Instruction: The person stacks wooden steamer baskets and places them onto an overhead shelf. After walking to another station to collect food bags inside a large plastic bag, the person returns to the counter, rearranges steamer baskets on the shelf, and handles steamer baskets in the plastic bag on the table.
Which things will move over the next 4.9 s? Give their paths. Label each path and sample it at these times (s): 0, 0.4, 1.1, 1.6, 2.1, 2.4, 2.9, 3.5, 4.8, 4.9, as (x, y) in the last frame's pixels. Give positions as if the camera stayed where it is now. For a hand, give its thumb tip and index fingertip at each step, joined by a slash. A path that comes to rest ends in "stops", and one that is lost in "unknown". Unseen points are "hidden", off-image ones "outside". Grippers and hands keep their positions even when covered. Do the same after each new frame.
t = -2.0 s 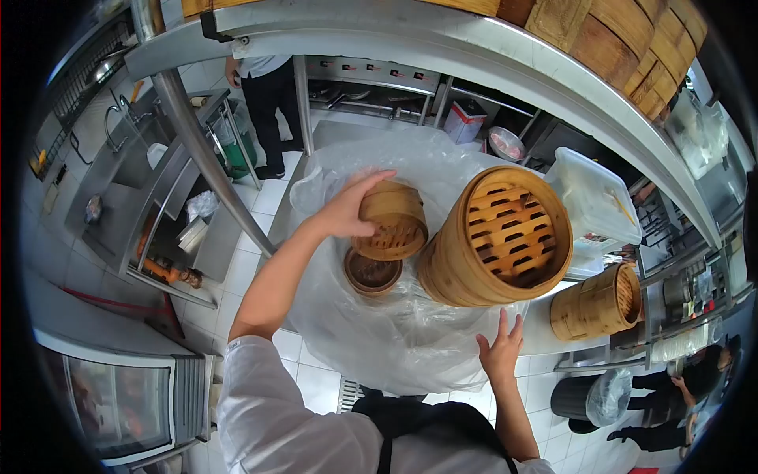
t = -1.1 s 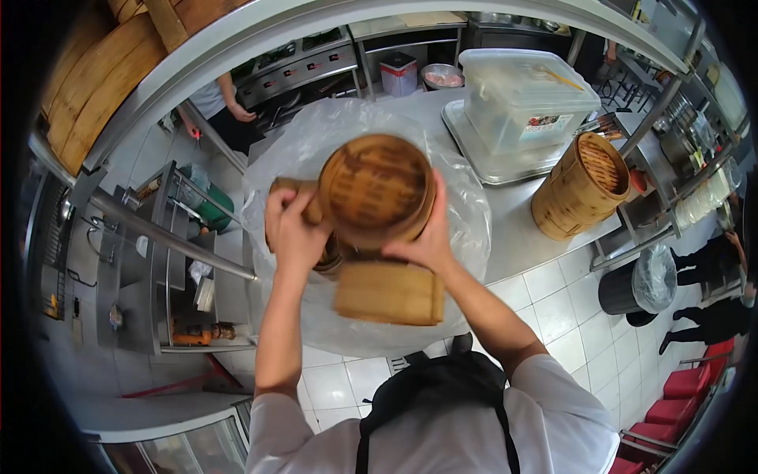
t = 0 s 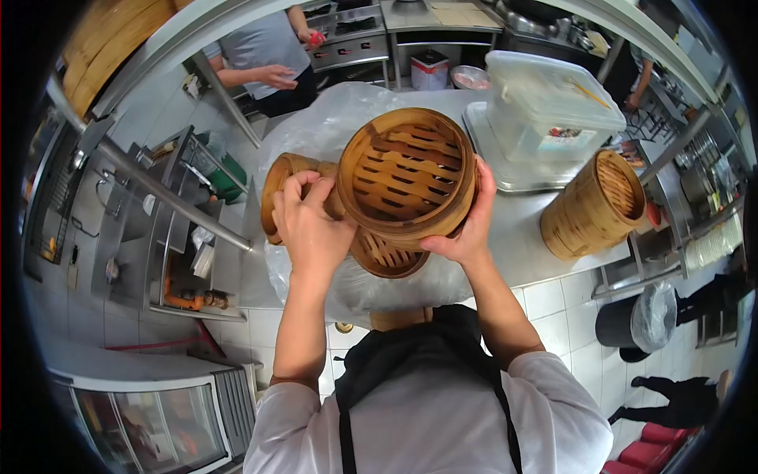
large light bamboo steamer basket: (400, 318) (400, 318) (400, 318) (397, 319) (400, 320) (393, 334) (365, 351) (526, 258) (666, 169) (651, 182)
short stack of large bamboo steamer baskets: (406, 178) (517, 229) (520, 215) stops
small light bamboo steamer basket: (322, 193) (422, 186) (348, 208) (345, 188) (349, 219) stops
small light bamboo steamer basket: (285, 196) (381, 168) (311, 185) (322, 178) (332, 172) stops
left hand: (351, 206)/(335, 177) (434, 229)/(450, 198) (347, 234)/(352, 211) (364, 251)/(371, 233) (375, 308)/(381, 319) (372, 317)/(384, 315) (333, 345)/(340, 328) (488, 279)/(473, 221) (651, 143)/(639, 114) (637, 148)/(630, 129)
right hand: (417, 245)/(477, 157) (526, 287)/(568, 244) (484, 296)/(500, 280) (432, 313)/(432, 298) (422, 313)/(421, 305) (410, 337)/(416, 311) (460, 355)/(472, 343) (518, 322)/(541, 301) (695, 180)/(674, 163) (686, 187)/(665, 163)

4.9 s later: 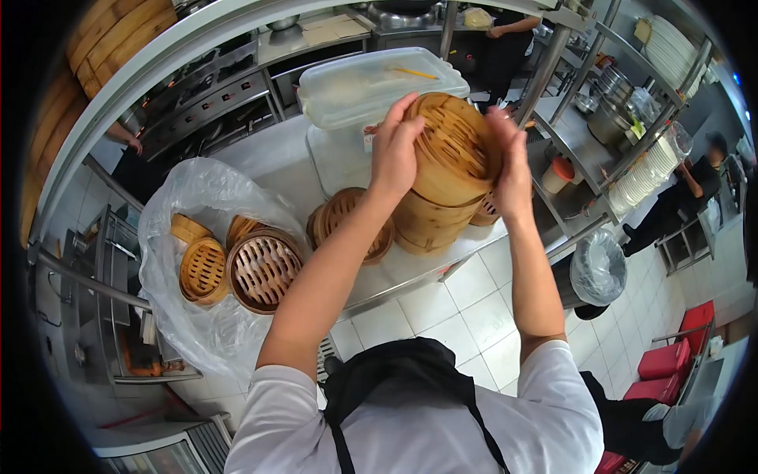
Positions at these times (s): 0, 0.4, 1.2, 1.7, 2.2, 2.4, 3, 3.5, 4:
large light bamboo steamer basket: (450, 148) (451, 152) (392, 143) (338, 193) (336, 200) (332, 203) (335, 238) stops
short stack of large bamboo steamer baskets: (354, 225) (354, 225) (337, 217) (334, 248) (330, 259) stops
dark brown large bamboo steamer baskets: (267, 270) (267, 270) (267, 270) (267, 270) (267, 270) (259, 276) (246, 258) (330, 195) (335, 193)
left hand: (416, 116)/(417, 95) (409, 121)/(416, 112) (306, 199)/(300, 194) (315, 214)/(315, 213) (252, 212)/(248, 197) (239, 259)/(230, 243) (212, 244)/(218, 232) (278, 172)/(292, 160) (278, 189)/(305, 179)
right hand: (527, 131)/(493, 113) (502, 141)/(482, 132) (458, 214)/(471, 170) (327, 245)/(365, 221) (321, 241)/(343, 225) (321, 242)/(341, 225) (260, 309)/(260, 259) (326, 232)/(353, 188) (373, 240)/(385, 215)

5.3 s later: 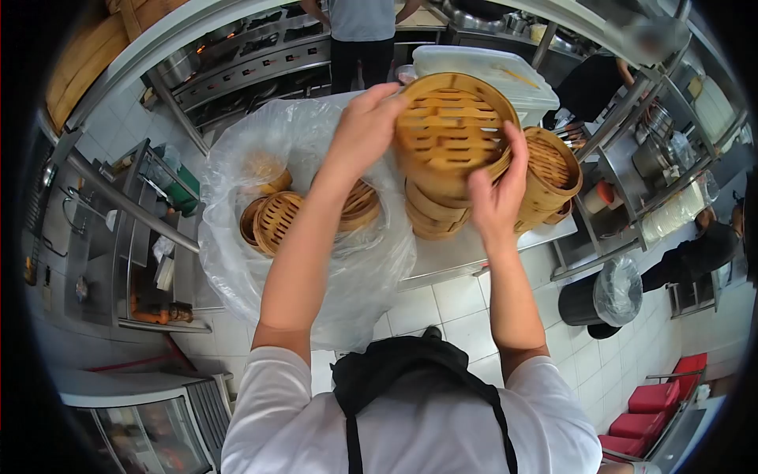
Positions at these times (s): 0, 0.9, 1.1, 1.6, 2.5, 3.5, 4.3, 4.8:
dark brown large bamboo steamer baskets: (441, 197) (451, 184) (453, 185) (452, 188) (453, 177) stops
large brown bamboo steamer basket: (355, 205) (355, 205) (355, 205) (355, 205) (331, 193) (568, 147) (593, 143) (588, 150)
small light bamboo steamer basket: (278, 223) (278, 223) (278, 223) (278, 223) (280, 229) (317, 226) stops
left hand: (400, 99)/(404, 94) (403, 127)/(429, 120) (406, 134)/(430, 127) (402, 140)/(429, 136) (269, 236)/(239, 229) (343, 236)/(307, 219) (507, 243)/(486, 210) (546, 212)/(530, 185)
right hand: (466, 168)/(507, 126) (519, 169)/(510, 136) (511, 187)/(492, 160) (503, 188)/(490, 168) (341, 222)/(342, 206) (546, 168)/(561, 164) (565, 174)/(578, 162) (559, 178)/(573, 171)

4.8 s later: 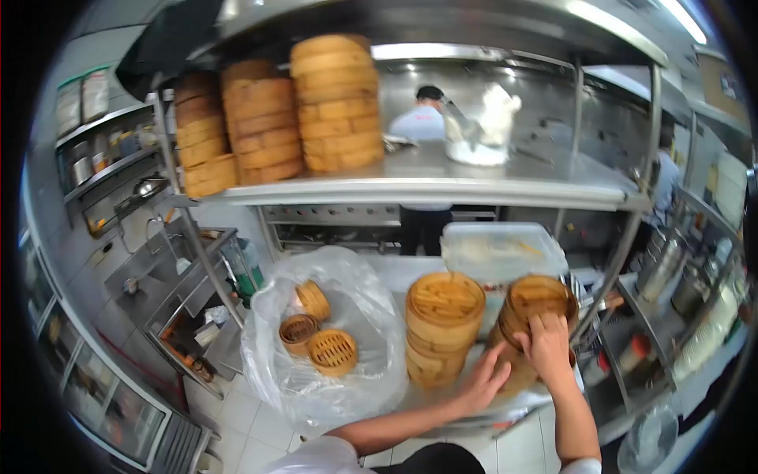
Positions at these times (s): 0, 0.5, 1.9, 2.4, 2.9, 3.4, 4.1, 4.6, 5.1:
large golden slatted bamboo steamer basket: hidden hidden hidden hidden hidden hidden outside (564, 283) (550, 294)
left hand: (505, 366)/(499, 344) (506, 324)/(493, 307) (517, 314)/(508, 294) (514, 323)/(503, 302) (355, 64)/(320, 8) outside outside (545, 319)/(545, 290) (536, 323)/(532, 292)
right hand: (517, 335)/(532, 328) (572, 309)/(579, 293) (573, 313)/(569, 297) (583, 334)/(585, 312) (619, 357)/(619, 326) (607, 377)/(593, 351) (716, 308)/(693, 220) (584, 303)/(588, 280) (562, 316)/(566, 302)

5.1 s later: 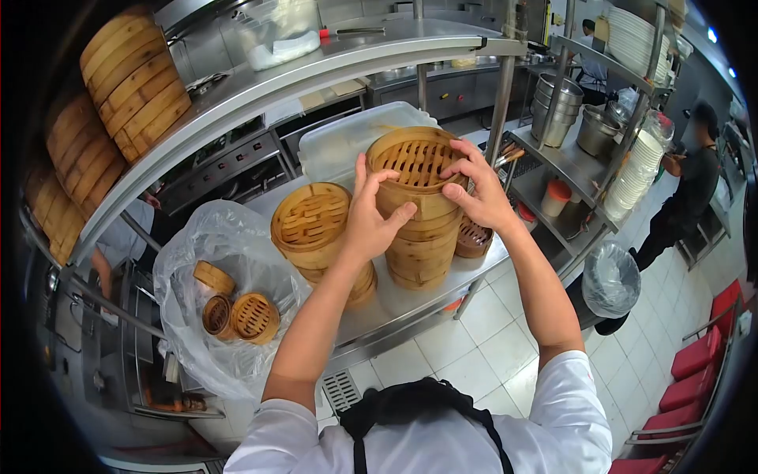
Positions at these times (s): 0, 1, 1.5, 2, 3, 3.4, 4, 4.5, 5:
large brown bamboo steamer basket: (420, 217) (421, 255) (461, 245) hidden hidden hidden hidden hidden hidden
tall stack of bamboo steamer baskets: (419, 257) (423, 277) (439, 283) (222, 342) hidden hidden hidden hidden hidden
large golden slatted bamboo steamer basket: (418, 169) (417, 202) (490, 201) hidden hidden hidden hidden hidden hidden
left hand: (414, 207)/(395, 174) (378, 267)/(387, 257) (400, 298)/(389, 256) outside/(152, 298) unknown
right hand: (443, 189)/(444, 172) (467, 260)/(453, 246) (465, 292)/(470, 274) (507, 286)/(430, 197) unknown

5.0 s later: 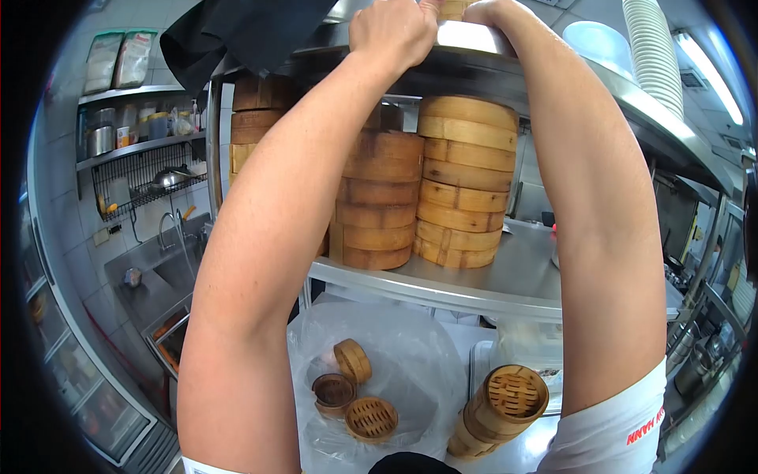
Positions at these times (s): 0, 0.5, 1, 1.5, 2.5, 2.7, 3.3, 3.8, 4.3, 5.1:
small light bamboo steamer basket: (371, 419) (371, 419) (371, 419) (374, 418) (401, 431) (409, 434) (409, 434) (348, 445) (351, 452) (374, 442)
small light bamboo steamer basket: (352, 360) (352, 360) (352, 360) (352, 360) (396, 426) (394, 406) (375, 409) (396, 417) (388, 440) (382, 428)
left hand: outside (428, 195)/(407, 161) (441, 458)/(443, 460) (377, 433)/(375, 432) (373, 431)/(385, 413) (402, 425)/(385, 397) (383, 433)/(373, 416) (327, 448)/(329, 438) (341, 451)/(348, 440) (337, 401)/(331, 395)
right hand: outside (701, 169)/(666, 138) (541, 427)/(532, 418) (524, 457)/(523, 450) outside/(515, 470) outside (421, 461)/(427, 455) (430, 411)/(413, 412) (404, 435)/(399, 430) (401, 429)/(406, 423)

